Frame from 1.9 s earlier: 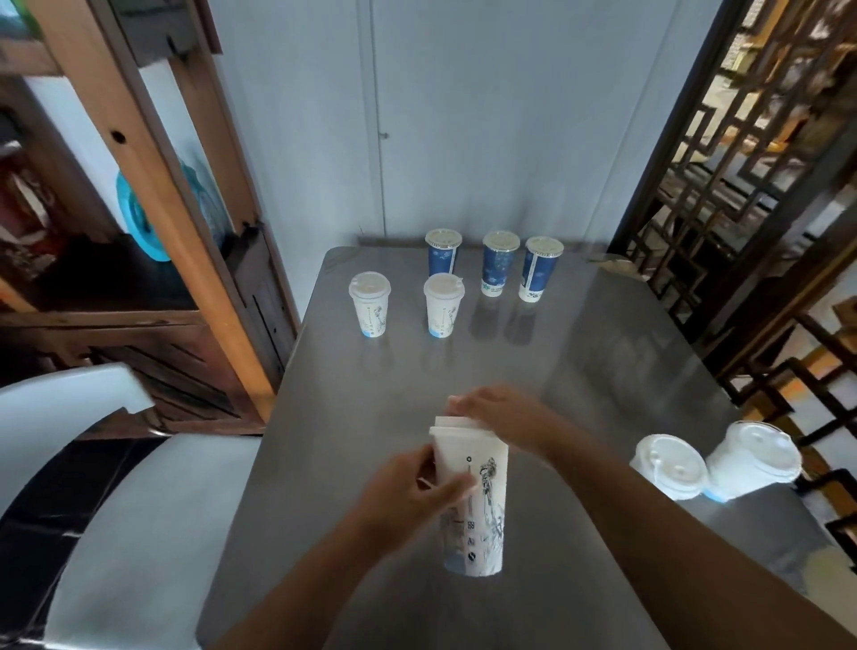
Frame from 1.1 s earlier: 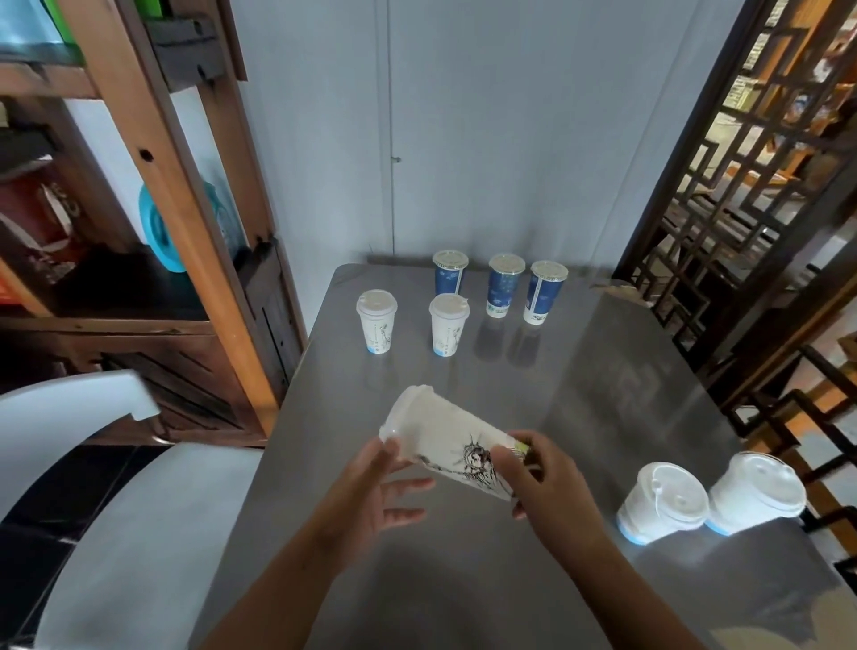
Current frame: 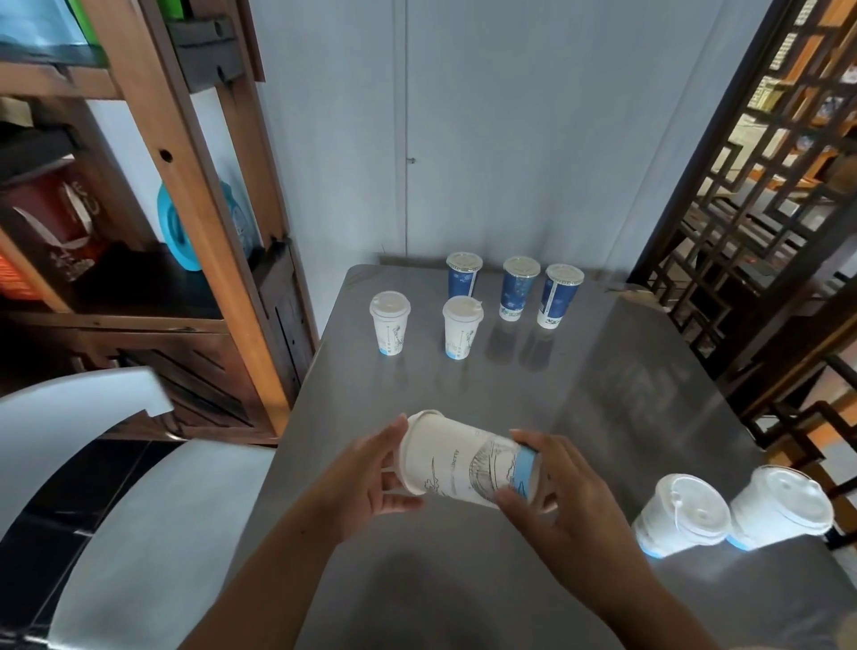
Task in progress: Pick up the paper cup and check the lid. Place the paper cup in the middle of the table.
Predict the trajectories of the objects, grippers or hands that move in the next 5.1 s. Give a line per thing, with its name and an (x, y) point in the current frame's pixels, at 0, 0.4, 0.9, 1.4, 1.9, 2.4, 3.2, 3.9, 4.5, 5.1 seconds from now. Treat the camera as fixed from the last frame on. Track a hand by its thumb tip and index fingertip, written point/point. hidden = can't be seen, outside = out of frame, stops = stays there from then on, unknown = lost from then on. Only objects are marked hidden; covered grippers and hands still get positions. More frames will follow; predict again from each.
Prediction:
white lidded paper cup: (469, 460) (474, 456) (467, 456) (493, 462) (591, 440) (579, 360) (536, 329) stops
left hand: (404, 419)/(427, 430) (410, 427)/(429, 414) (421, 392)/(445, 395) (491, 370)/(485, 350) (582, 442)/(564, 416) (574, 381)/(562, 354) (530, 354)/(517, 326) (519, 376)/(505, 355) (622, 466)/(614, 442) (687, 548)/(685, 505)
right hand: (499, 494)/(508, 441) (512, 485)/(521, 447) (495, 514)/(502, 465) (478, 542)/(488, 490) (580, 497)/(580, 462) (578, 386)/(572, 364) (535, 353)/(538, 328) (550, 382)/(559, 360) (692, 453)/(692, 437) (685, 533)/(686, 466)

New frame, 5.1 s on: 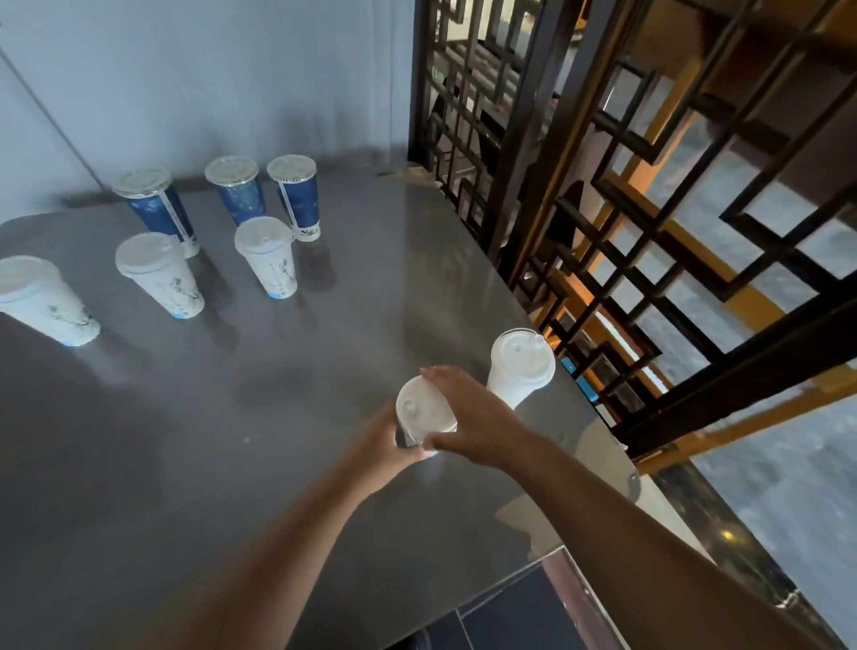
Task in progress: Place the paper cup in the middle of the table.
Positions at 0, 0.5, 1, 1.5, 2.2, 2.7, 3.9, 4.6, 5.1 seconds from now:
white lidded paper cup: (424, 414) (372, 453) (182, 508) outside (36, 536) (131, 550) (145, 571) (137, 591) (19, 624)
left hand: (437, 451)/(430, 408) (368, 473)/(358, 433) (164, 544)/(166, 481) outside (4, 587)/(23, 489) (137, 603)/(126, 523) (156, 600)/(130, 543) (120, 624)/(129, 543) outside
right hand: (424, 443)/(424, 368) (353, 421)/(371, 374) (68, 436)/(175, 427) outside outside/(27, 435) (81, 614)/(107, 503) (63, 544)/(111, 549) (23, 530)/(77, 540) outside

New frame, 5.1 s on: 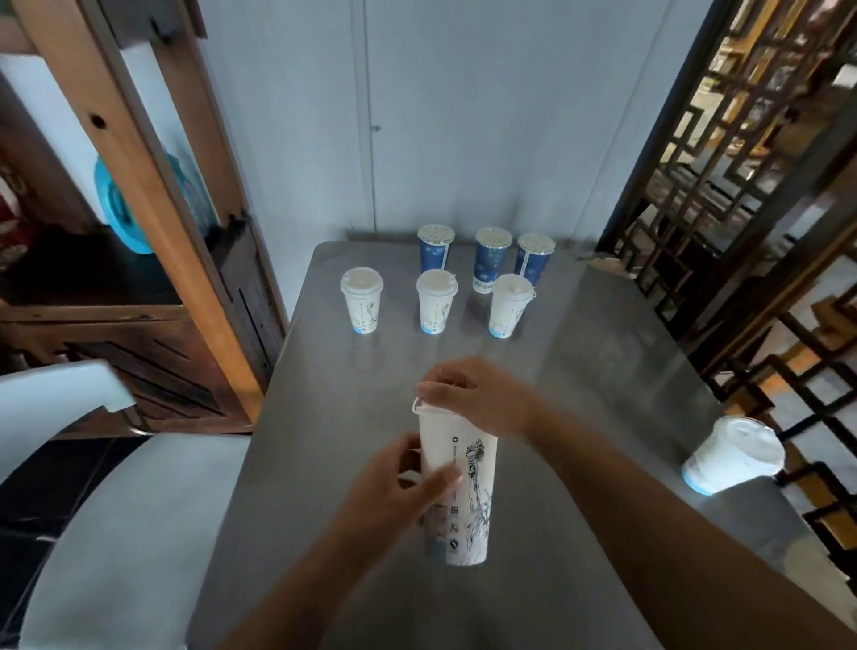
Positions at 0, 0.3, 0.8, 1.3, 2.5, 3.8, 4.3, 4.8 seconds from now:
white lidded paper cup: (457, 480) (452, 461) (430, 425) (428, 436) (447, 450) (597, 441) (625, 381) (585, 305)
left hand: (457, 468)/(446, 449) (451, 451)/(440, 434) (415, 435)/(406, 408) (366, 410)/(389, 410) (377, 426)/(395, 399) (579, 445)/(560, 418) (614, 395)/(593, 372) (577, 336)/(570, 307)
right hand: (418, 387)/(420, 403) (447, 354)/(437, 362) (476, 457)/(465, 464) (474, 446)/(479, 412) (485, 467)/(488, 447) (576, 499)/(567, 458) (616, 411)/(614, 382) (578, 332)/(585, 316)

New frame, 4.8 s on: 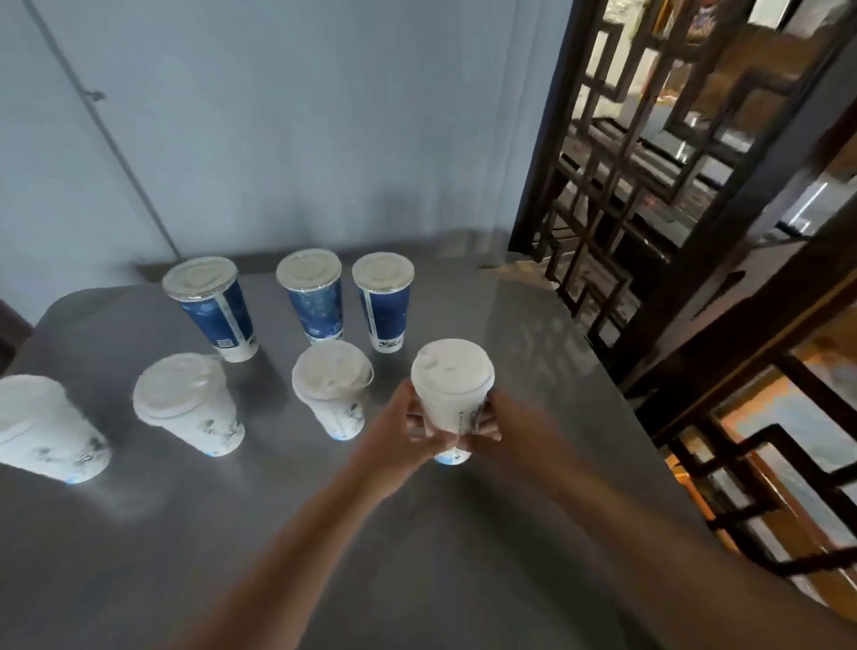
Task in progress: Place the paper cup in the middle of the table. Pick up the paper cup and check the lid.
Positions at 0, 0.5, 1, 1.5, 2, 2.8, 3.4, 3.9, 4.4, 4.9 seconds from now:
white lidded paper cup: (453, 398) (453, 374) (451, 377) (449, 385) stops
left hand: (453, 443)/(438, 387) (458, 411)/(442, 358) (455, 423)/(435, 377) (487, 640)/(478, 602) outside outside unknown
right hand: (449, 443)/(466, 401) (457, 416)/(460, 368) (464, 439)/(468, 384) outside outside outside unknown

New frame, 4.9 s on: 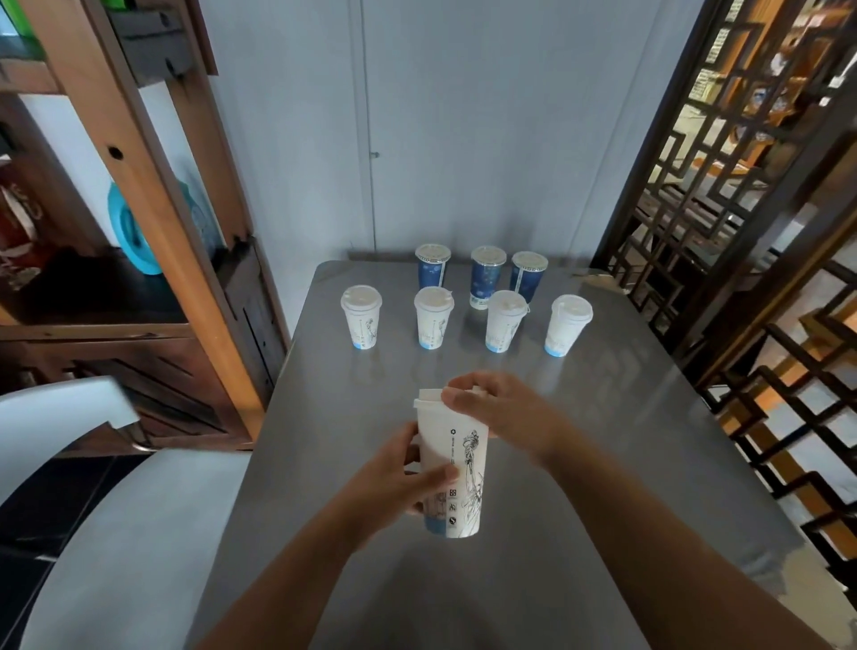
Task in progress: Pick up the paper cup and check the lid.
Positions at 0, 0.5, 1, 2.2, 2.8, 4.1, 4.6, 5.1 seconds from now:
white lidded paper cup: (451, 462) (446, 486) (447, 513) (443, 529) (451, 499) (424, 447) (420, 451) (436, 455)
left hand: (458, 468)/(447, 429) (454, 529)/(443, 473) (451, 555)/(438, 507) (450, 557)/(440, 511) (450, 496)/(450, 476) (370, 428)/(389, 426) (345, 417)/(389, 429) (371, 433)/(378, 403)
right hand: (444, 393)/(443, 388) (441, 508)/(449, 440) (435, 529)/(448, 471) (412, 470)/(424, 480) (453, 425)/(445, 407) (457, 440)/(464, 418) (460, 468)/(465, 425) (479, 466)/(477, 444)

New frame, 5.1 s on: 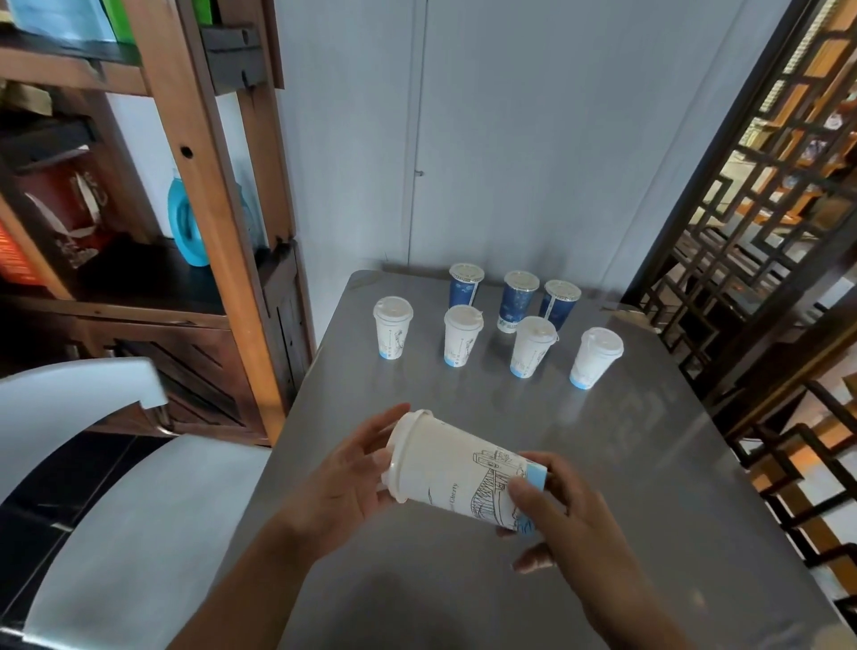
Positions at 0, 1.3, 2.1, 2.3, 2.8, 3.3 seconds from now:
white lidded paper cup: (465, 472) (490, 474) (679, 465) (675, 434) (658, 388) (660, 364)
left hand: (403, 442)/(409, 413) (483, 380)/(478, 370) (686, 476)/(651, 442) (684, 442)/(653, 414) (662, 401)/(648, 378) (659, 380)/(654, 352)
right hand: (510, 488)/(507, 466) (480, 536)/(487, 485) (699, 489)/(690, 461) (684, 457)/(685, 431) (666, 409)/(668, 389) (660, 383)/(665, 364)

